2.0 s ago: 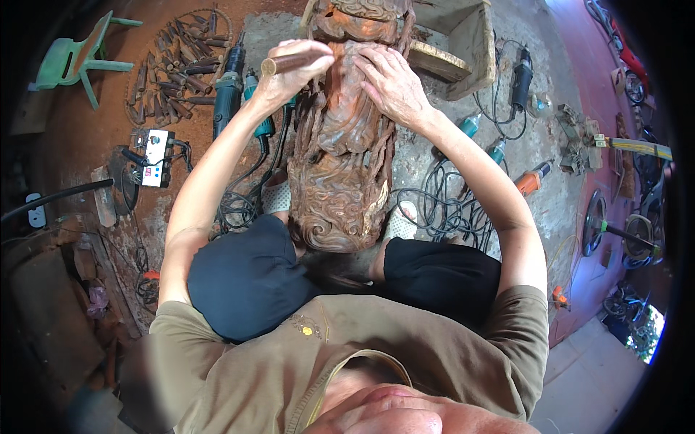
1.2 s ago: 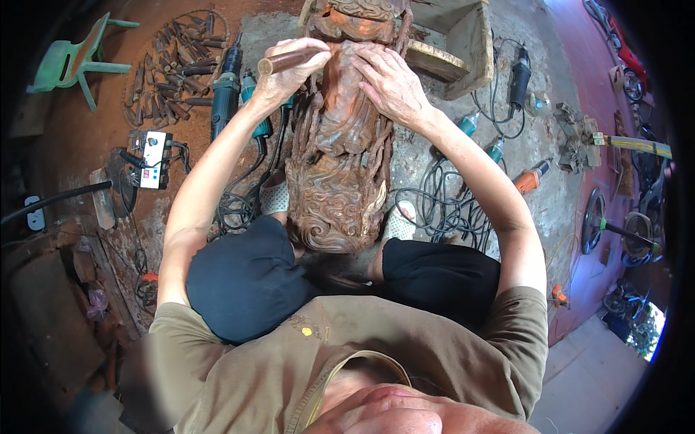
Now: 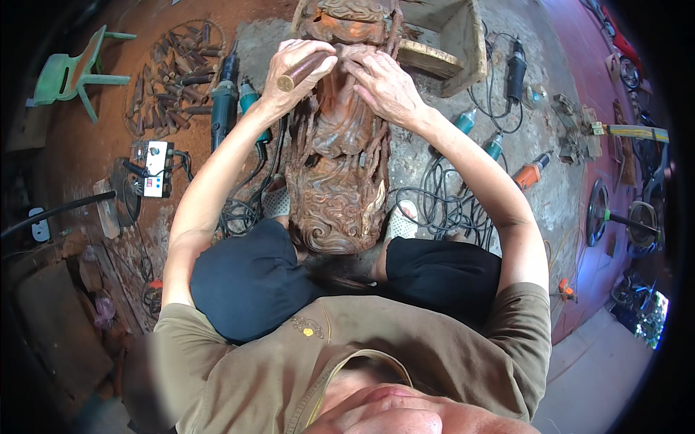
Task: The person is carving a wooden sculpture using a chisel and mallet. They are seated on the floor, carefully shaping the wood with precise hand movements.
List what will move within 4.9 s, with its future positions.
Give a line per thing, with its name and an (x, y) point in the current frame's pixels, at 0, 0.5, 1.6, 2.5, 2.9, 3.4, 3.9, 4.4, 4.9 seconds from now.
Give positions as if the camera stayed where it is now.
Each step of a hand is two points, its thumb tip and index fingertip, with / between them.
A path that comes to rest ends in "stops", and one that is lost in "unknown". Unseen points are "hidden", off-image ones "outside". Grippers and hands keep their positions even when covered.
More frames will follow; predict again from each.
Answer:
wooden-handled chisel: (309, 66) (306, 66) (274, 13) (279, 12) (291, 6) (299, 19) (306, 5) (319, 3) (341, 16)
left hand: (335, 66)/(332, 56) (329, 70)/(324, 67) (304, 21)/(303, 17) (306, 16)/(303, 14) (314, 11)/(312, 10) (324, 21)/(320, 19) (334, 18)/(327, 19) (343, 15)/(337, 15) (359, 22)/(350, 20)
right hand: (357, 87)/(346, 64) (357, 90)/(346, 67) (358, 90)/(346, 67) (357, 87)/(349, 66) (359, 45)/(360, 30) (359, 44)/(364, 36) (359, 43)/(362, 27) stops

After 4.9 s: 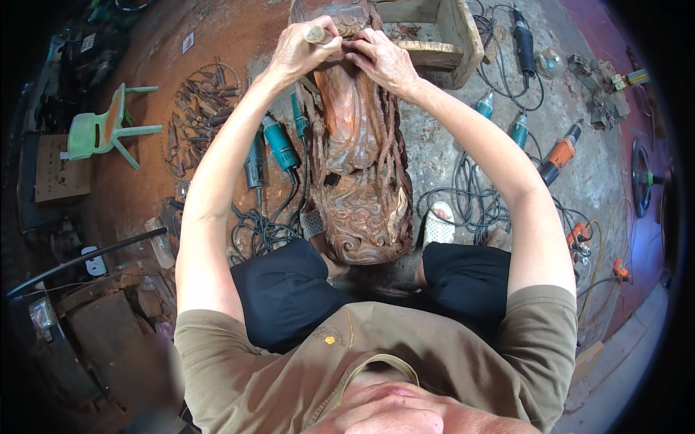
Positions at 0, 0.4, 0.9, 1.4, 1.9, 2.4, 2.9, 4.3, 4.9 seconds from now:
wooden-handled chisel: (323, 38) (326, 28) (318, 23) (307, 32) (288, 18) (245, 29) (276, 28) (278, 37) (274, 31)
left hand: (340, 39)/(332, 39) (341, 35)/(334, 36) (339, 39)/(332, 37) (332, 41)/(326, 42) (317, 38)/(313, 39) (269, 28)/(271, 30) (299, 35)/(298, 39) (305, 36)/(301, 44) (304, 32)/(299, 39)
right hand: (349, 56)/(347, 42) (351, 56)/(348, 44) (352, 58)/(349, 45) (353, 55)/(349, 45) (355, 55)/(349, 43) (358, 57)/(338, 55) (349, 67)/(331, 47) (360, 65)/(338, 53) (360, 66)/(337, 53)

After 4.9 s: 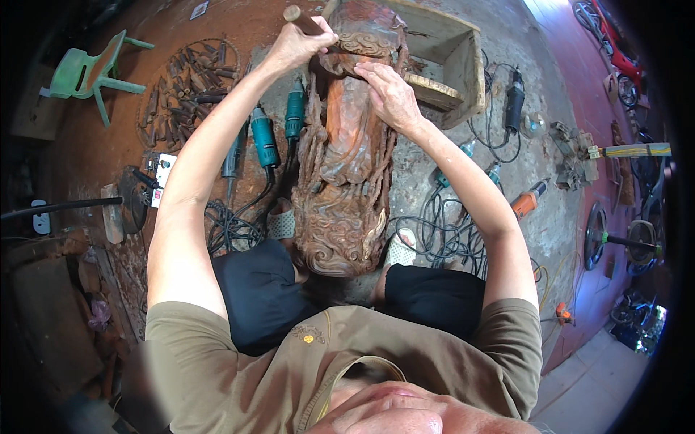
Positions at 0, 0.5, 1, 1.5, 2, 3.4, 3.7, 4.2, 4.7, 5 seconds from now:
wooden-handled chisel: (311, 27) (336, 36) (338, 33) (326, 27) (337, 40) (363, 47) (396, 58) (425, 74) stops
left hand: (338, 38)/(329, 43) (351, 46)/(338, 47) (356, 48)/(343, 50) (351, 43)/(340, 47) (359, 51)/(347, 54) (378, 63)/(368, 62) (384, 69)/(380, 55) (339, 61)/(340, 49) (338, 60)/(339, 54) (337, 61)/(339, 55)
right hand: (375, 88)/(359, 69) (374, 89)/(360, 69) (374, 88)/(360, 69) (373, 89)/(358, 69) (384, 89)/(377, 69) (379, 84)/(383, 62) (373, 66)/(380, 46) (394, 69)/(395, 64) (400, 69)/(401, 60) (397, 66)/(397, 59)

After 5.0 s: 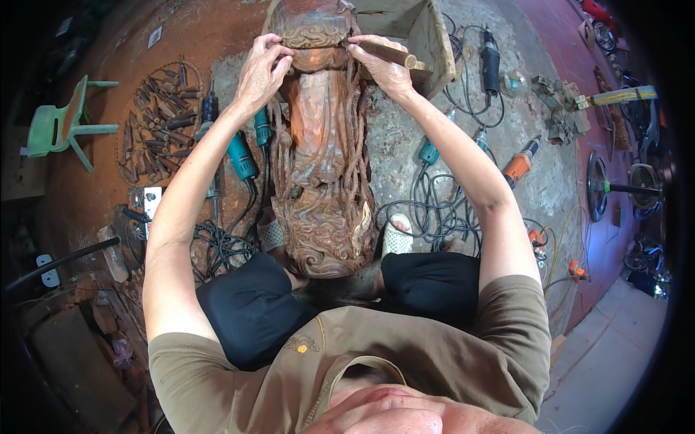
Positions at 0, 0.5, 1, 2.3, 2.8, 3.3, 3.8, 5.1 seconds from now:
wooden-handled chisel: (379, 51) (378, 51) (383, 49) (372, 53) (371, 38) (352, 39) (305, 39) (296, 60)
left hand: (288, 59)/(289, 53) (287, 60)/(290, 54) (289, 58)/(291, 54) (288, 62)/(290, 57) (286, 58)/(288, 52) (317, 52)/(315, 29) (325, 49)/(321, 38) (320, 60)/(316, 54)
right hand: (350, 50)/(349, 42) (351, 50)/(350, 42) (352, 52)/(351, 46) (343, 57)/(342, 47) (344, 50)/(342, 47) (331, 52)/(333, 47) (336, 55)/(333, 35) (330, 79)/(337, 51)

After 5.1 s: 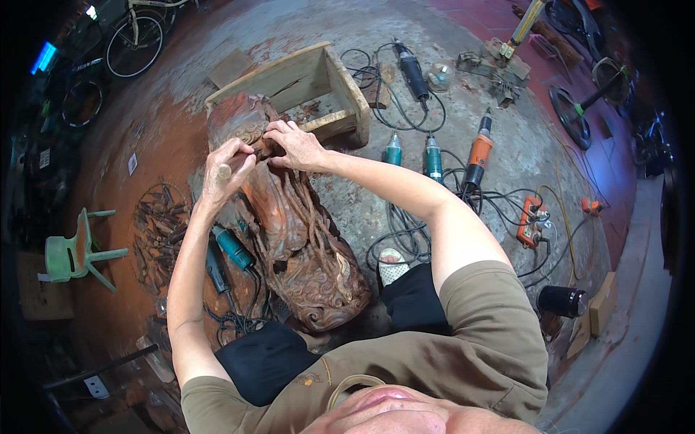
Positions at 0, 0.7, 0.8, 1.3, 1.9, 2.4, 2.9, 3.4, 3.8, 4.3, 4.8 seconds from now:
wooden-handled chisel: (233, 164) (229, 157) (236, 164) (232, 169) (219, 172) (214, 161) (219, 155) (224, 159) (217, 158) (224, 166) (218, 170)
left hand: (251, 156)/(246, 153) (247, 150)/(243, 150) (251, 155)/(247, 153) (246, 159)/(242, 158) (239, 162)/(236, 163) (235, 153)/(232, 157) (238, 147)/(234, 154) (242, 148)/(236, 152) (236, 147)/(231, 154) (236, 152)/(231, 159) (233, 159)/(230, 163)

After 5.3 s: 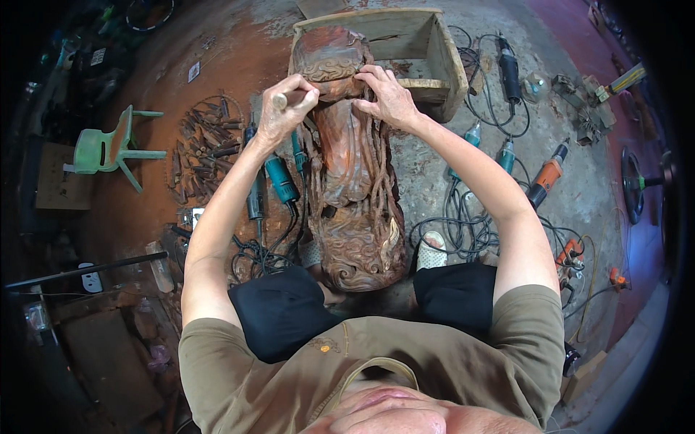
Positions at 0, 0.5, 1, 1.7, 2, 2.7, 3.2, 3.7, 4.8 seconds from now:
wooden-handled chisel: (293, 98) (287, 89) (272, 85) (270, 88) (270, 87) (264, 80) (265, 79) (267, 72) (274, 81)
left hand: (315, 88)/(310, 92) (307, 85)/(304, 88) (296, 77)/(293, 83) (288, 79)/(286, 85) (291, 77)/(289, 86) (285, 69)/(282, 81) (286, 66)/(283, 82) (291, 60)/(288, 77) (296, 71)/(293, 85)
right hand: (357, 103)/(359, 77) (356, 104)/(359, 77) (357, 103)/(359, 77) (360, 103)/(360, 77) (359, 103)/(359, 77) (358, 103)/(359, 76) (357, 102)/(358, 76) (348, 101)/(346, 86) (349, 98)/(346, 88)

